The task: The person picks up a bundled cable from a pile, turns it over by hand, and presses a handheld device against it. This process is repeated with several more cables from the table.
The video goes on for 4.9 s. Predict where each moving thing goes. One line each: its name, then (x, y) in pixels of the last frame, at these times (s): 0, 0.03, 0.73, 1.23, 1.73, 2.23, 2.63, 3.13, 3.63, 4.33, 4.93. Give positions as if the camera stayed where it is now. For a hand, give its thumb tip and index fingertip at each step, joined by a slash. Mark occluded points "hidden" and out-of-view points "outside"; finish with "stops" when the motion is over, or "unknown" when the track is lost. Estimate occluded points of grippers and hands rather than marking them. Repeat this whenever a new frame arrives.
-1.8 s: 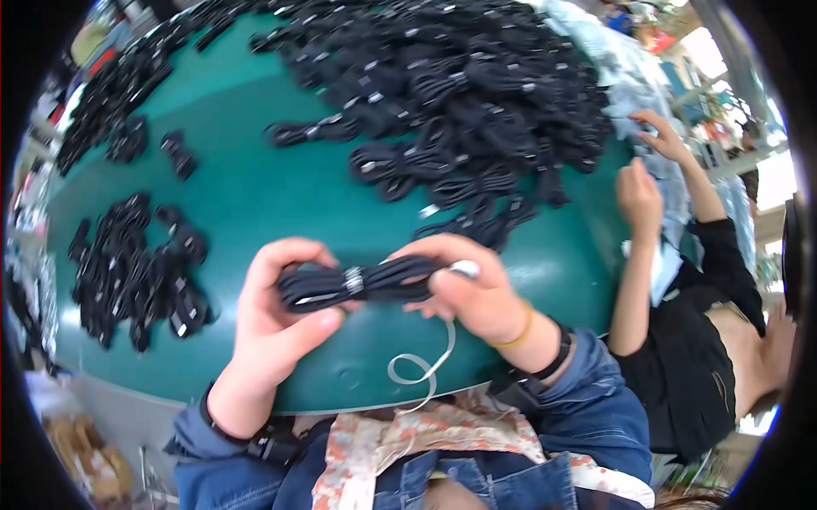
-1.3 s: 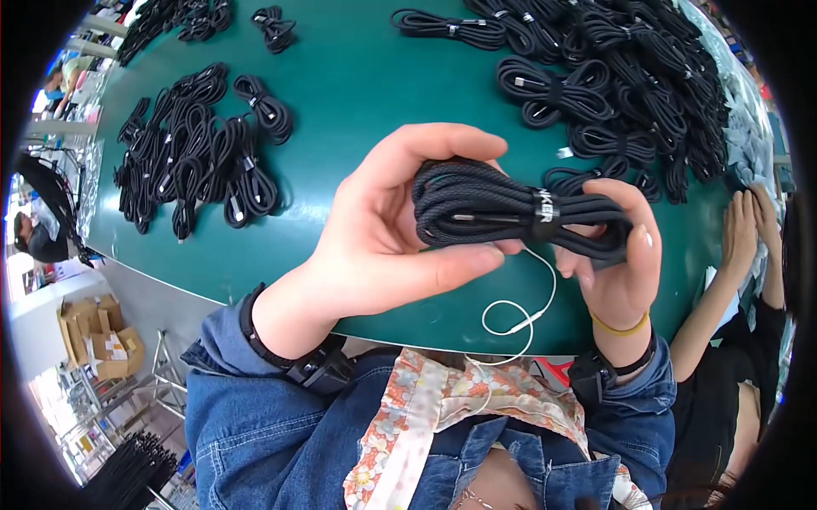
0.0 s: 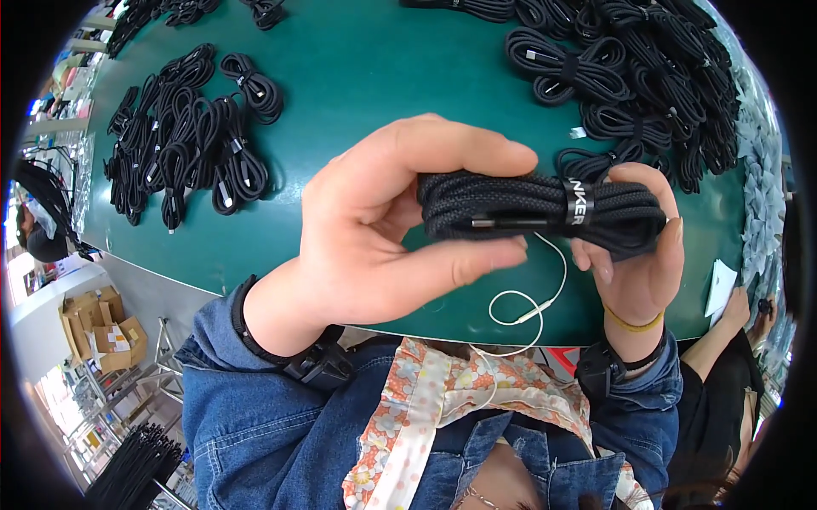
small gray and white handheld device: hidden hidden (651, 247) (646, 205) (638, 213) (633, 207) (642, 239) (646, 244) (635, 243) (641, 253) (618, 234)
bundled black cable: (546, 210) (547, 208) (526, 186) (708, 86) hidden hidden hidden hidden hidden hidden hidden
bundled black cable: (253, 87) (253, 87) (253, 87) (253, 87) (305, 57) (458, 120) (534, 197) (535, 211) (529, 216) (514, 228) (506, 196)
left hand: (500, 291)/(504, 161) (498, 282)/(502, 158) (494, 247)/(475, 105) (426, 114)/(372, 21) (328, 99)/(313, 62) (424, 154)/(436, 96) (478, 217)/(498, 125) (474, 249)/(488, 143) (475, 253)/(487, 159) (462, 167)/(483, 157) (411, 120)/(452, 116)
right hand: (691, 216)/(604, 172) (696, 219)/(609, 169) (615, 250)/(640, 135) (703, 167)/(682, 104) (670, 172)/(673, 108) (599, 187)/(605, 117) (590, 256)/(597, 169) (611, 272)/(600, 173) (600, 255)/(589, 164) (621, 283)/(583, 185) (626, 211)/(570, 168)

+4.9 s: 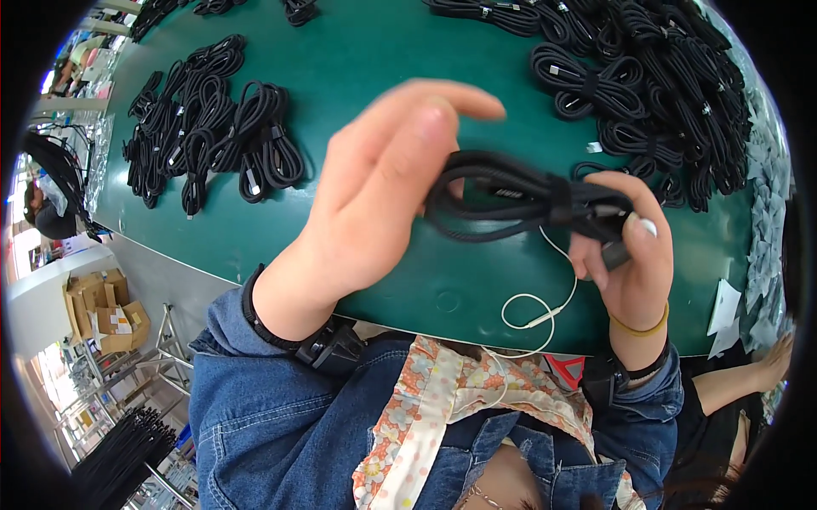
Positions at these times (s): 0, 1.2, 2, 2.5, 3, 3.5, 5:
small gray and white handheld device: (628, 245) (608, 258) (631, 261) (632, 254) (633, 248) (646, 238) (652, 265)
bundled black cable: hidden (524, 202) (528, 191) (549, 239) (548, 226) (716, 120) (659, 153)
bundled black cable: hidden (327, 138) (327, 138) (327, 138) (327, 138) (351, 139) (552, 213)
left hand: (455, 125)/(483, 125) (494, 221)/(507, 65) (495, 213)/(493, 58) (511, 275)/(529, 115) (498, 206)/(515, 173) (352, 156)/(342, 106) (518, 249)/(491, 160)
right hand: (637, 223)/(587, 181) (554, 292)/(558, 196) (586, 303)/(603, 186) (662, 236)/(591, 224) (656, 232)/(589, 232) (690, 189)/(639, 136) (606, 283)/(615, 201)

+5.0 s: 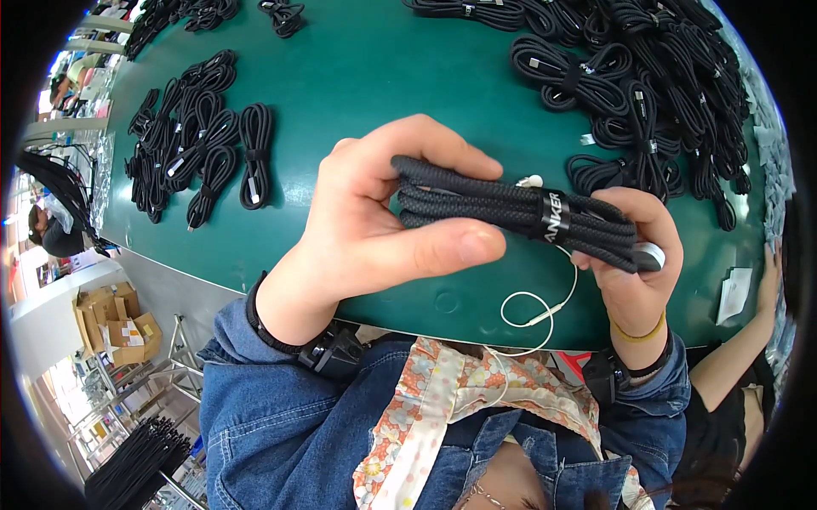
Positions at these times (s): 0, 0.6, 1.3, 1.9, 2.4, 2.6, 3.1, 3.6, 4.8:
small gray and white handheld device: (647, 256) (651, 235) (628, 239) (629, 232) (650, 253) (646, 252) (651, 262) (601, 280) (550, 258)
bundled black cable: (255, 156) (255, 156) (296, 139) (533, 186) (535, 217) (527, 215) (520, 217) (496, 207) (480, 287)
left hand: (494, 249)/(471, 160) (456, 206)/(482, 221) (368, 136)/(353, 83) (460, 228)/(463, 93) (478, 274)/(511, 157) (479, 270)/(507, 143) (470, 264)/(492, 120) (453, 181)/(465, 84) (518, 242)/(522, 208)
right hand: (600, 277)/(606, 192) (644, 227)/(594, 209) (687, 187)/(642, 123) (583, 238)/(579, 153) (608, 291)/(602, 180) (603, 291)/(598, 177) (608, 324)/(595, 198) (537, 317)/(560, 220) (535, 269)/(538, 219)

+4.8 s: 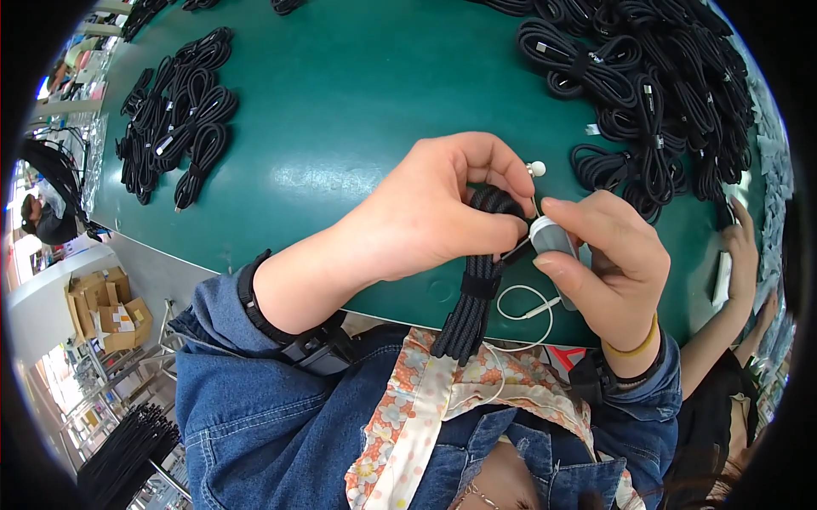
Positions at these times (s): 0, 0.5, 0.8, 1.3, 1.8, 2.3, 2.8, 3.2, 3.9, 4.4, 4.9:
small gray and white handheld device: (554, 247) (590, 222) (590, 236) (648, 201) (612, 224) (606, 228) (631, 217) (637, 227) (648, 233) (654, 220) (670, 219)
bundled black cable: (480, 274) (502, 228) (531, 202) hidden hidden hidden hidden hidden hidden hidden hidden
bundled black cable: hidden hidden hidden hidden (155, 115) (510, 186) (532, 169) (528, 179) (544, 171) (547, 177) (662, 46)
left hand: (520, 228)/(525, 193) (491, 154)/(491, 117) (458, 102)/(477, 92) (154, 92)/(132, 93) (188, 86)/(171, 86) (450, 202)/(454, 149) (510, 211)/(499, 119) (503, 214)/(489, 134) (510, 174)/(502, 147) (468, 105)/(458, 219) (276, 41)/(247, 31)
right hand: (537, 259)/(544, 205) (566, 232)/(586, 167) (551, 281)/(541, 207) (687, 142)/(646, 90) (617, 170)/(591, 117) (569, 247)/(580, 147) (570, 227)/(601, 154) (581, 242)/(603, 148) (594, 229)/(638, 157) (626, 209)/(613, 198) (688, 167)/(664, 145)

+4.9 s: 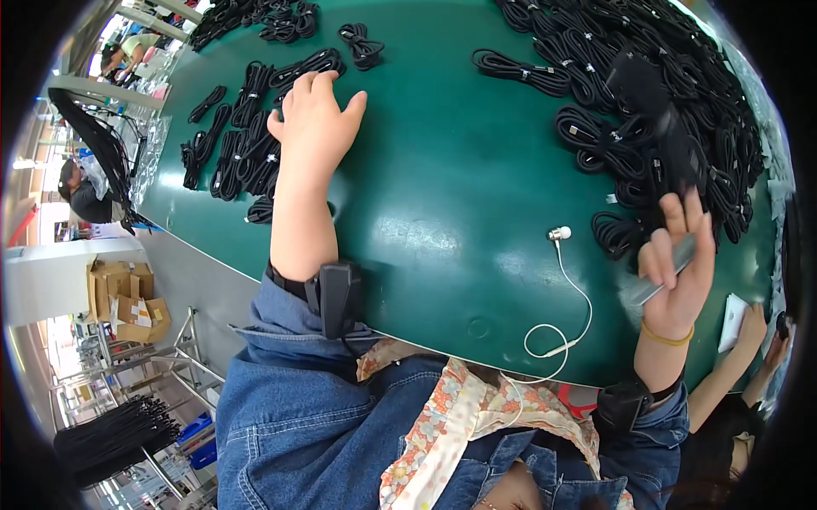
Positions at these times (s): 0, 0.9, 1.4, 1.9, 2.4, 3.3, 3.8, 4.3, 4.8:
small gray and white handheld device: (664, 270) (641, 279) (639, 299) (646, 296) (649, 272) (655, 270) (648, 277) stops
bundled black cable: hidden (510, 160) (557, 228) (559, 237) (576, 235) hidden hidden hidden hidden
bundled black cable: (310, 66) (310, 66) (310, 66) (310, 66) (310, 66) (314, 62) (485, 97) (566, 225) (574, 225)
left hand: (357, 97)/(330, 81) (471, 162)/(461, 99) (528, 248)/(542, 177) (527, 234)/(531, 195) (525, 200)/(532, 241) (338, 75)/(338, 52) (465, 129)/(448, 74) unknown
right hand: (680, 227)/(661, 211) (605, 266)/(619, 229) (588, 297)/(640, 226) (604, 284)/(634, 235) (638, 250)/(614, 231) (687, 221)/(660, 177) (646, 246)/(645, 241) (610, 274)/(621, 211) (610, 276)/(619, 220)

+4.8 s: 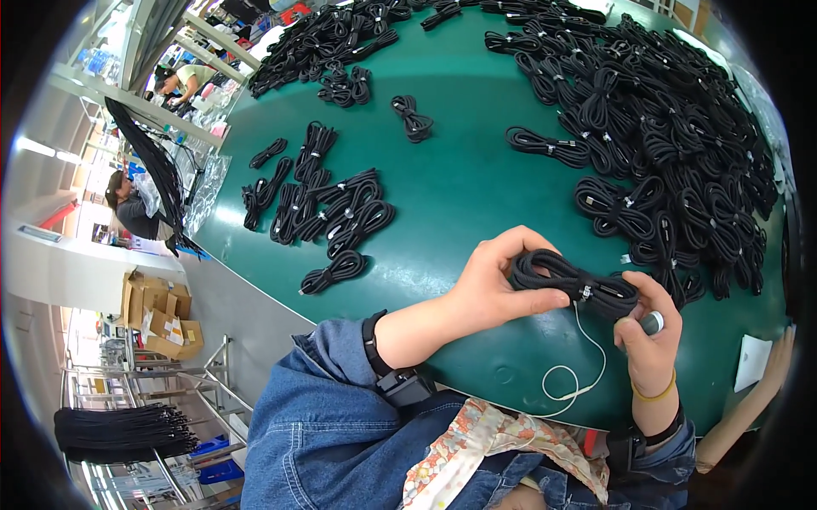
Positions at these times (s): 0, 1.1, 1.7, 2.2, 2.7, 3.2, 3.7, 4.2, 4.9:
small gray and white handheld device: (650, 324) (649, 331) (642, 323) (641, 319) (644, 317) (671, 302) (661, 337) (663, 336) (676, 324)
bundled black cable: (333, 273) (333, 273) (333, 273) (333, 273) (333, 273) (333, 273) (335, 264) (345, 257) (345, 257)
left hand: (555, 308)/(552, 264) (556, 297)/(555, 231) (526, 243)/(546, 285) (549, 263)/(555, 272) (554, 271)/(561, 264) (542, 263)/(549, 224) (327, 250)/(290, 217) (298, 210)/(286, 190) (337, 60)/(325, 50)
right hand: (616, 324)/(627, 275) (614, 326)/(633, 274) (632, 301)/(613, 293) (629, 297)/(606, 289) (630, 293)/(610, 287) (717, 247)/(695, 225) (650, 303)/(637, 324) (649, 307)/(638, 325) (661, 300)/(651, 311)

